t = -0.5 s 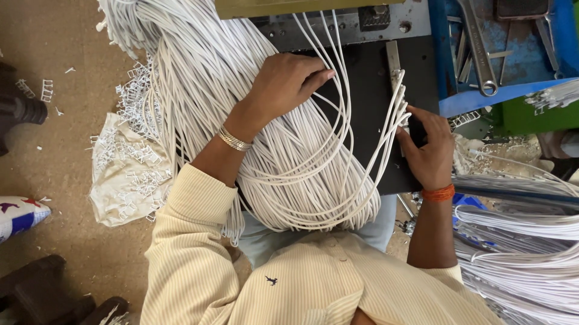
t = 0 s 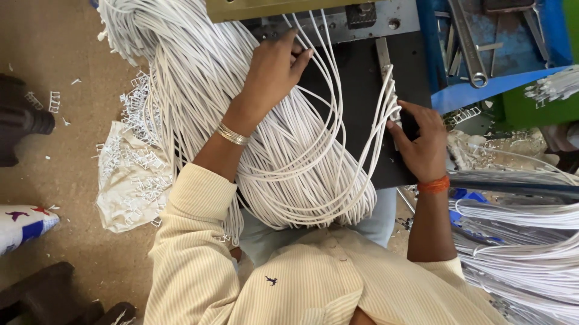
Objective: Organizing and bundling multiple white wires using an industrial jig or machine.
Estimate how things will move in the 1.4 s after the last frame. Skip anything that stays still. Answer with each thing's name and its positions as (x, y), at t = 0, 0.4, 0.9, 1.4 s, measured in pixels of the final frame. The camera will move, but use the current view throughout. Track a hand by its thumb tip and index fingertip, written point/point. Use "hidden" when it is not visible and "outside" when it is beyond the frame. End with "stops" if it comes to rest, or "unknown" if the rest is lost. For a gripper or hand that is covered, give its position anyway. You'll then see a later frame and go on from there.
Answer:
left hand: (312, 50)/(303, 35) (334, 43)/(306, 9) (317, 30)/(331, 31) (320, 35)/(333, 36)

